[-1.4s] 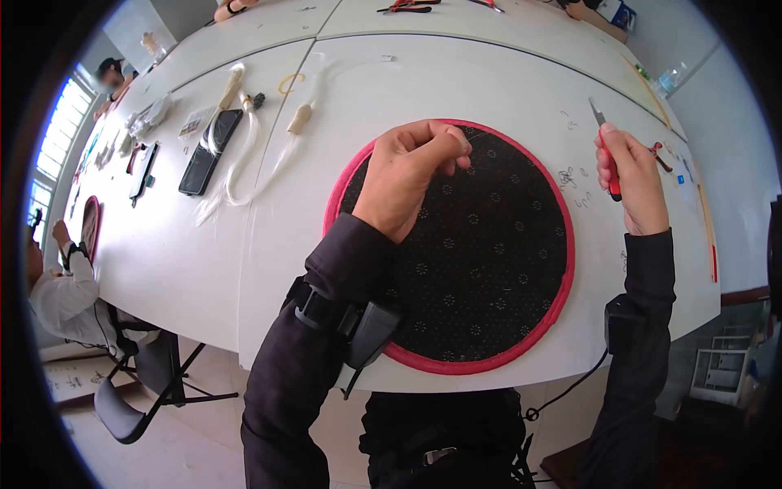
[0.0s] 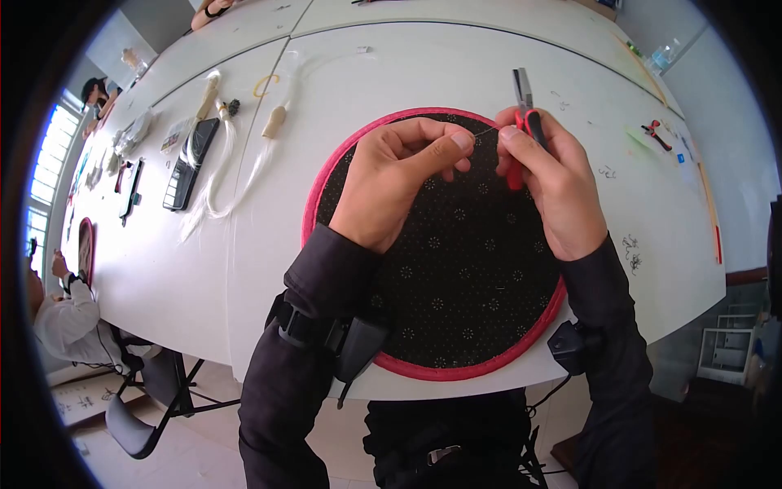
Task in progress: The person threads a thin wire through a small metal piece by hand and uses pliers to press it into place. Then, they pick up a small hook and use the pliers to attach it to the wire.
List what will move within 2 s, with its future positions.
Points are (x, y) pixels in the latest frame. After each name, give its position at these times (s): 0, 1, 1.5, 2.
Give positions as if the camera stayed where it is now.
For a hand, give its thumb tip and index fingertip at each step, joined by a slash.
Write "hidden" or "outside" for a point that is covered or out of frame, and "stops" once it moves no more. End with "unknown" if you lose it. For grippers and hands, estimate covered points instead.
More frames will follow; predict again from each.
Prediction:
red and black pliers: (527, 120) (518, 131) (508, 144) (515, 139)
thin wire: (485, 131) hidden hidden (489, 149)
left hand: (458, 136)/(470, 145) (475, 156)/(485, 146) (477, 170)/(482, 156) (462, 157)/(457, 147)
right hand: (506, 127)/(500, 132) (503, 144)/(491, 137) (510, 165)/(482, 145) (517, 153)/(510, 148)

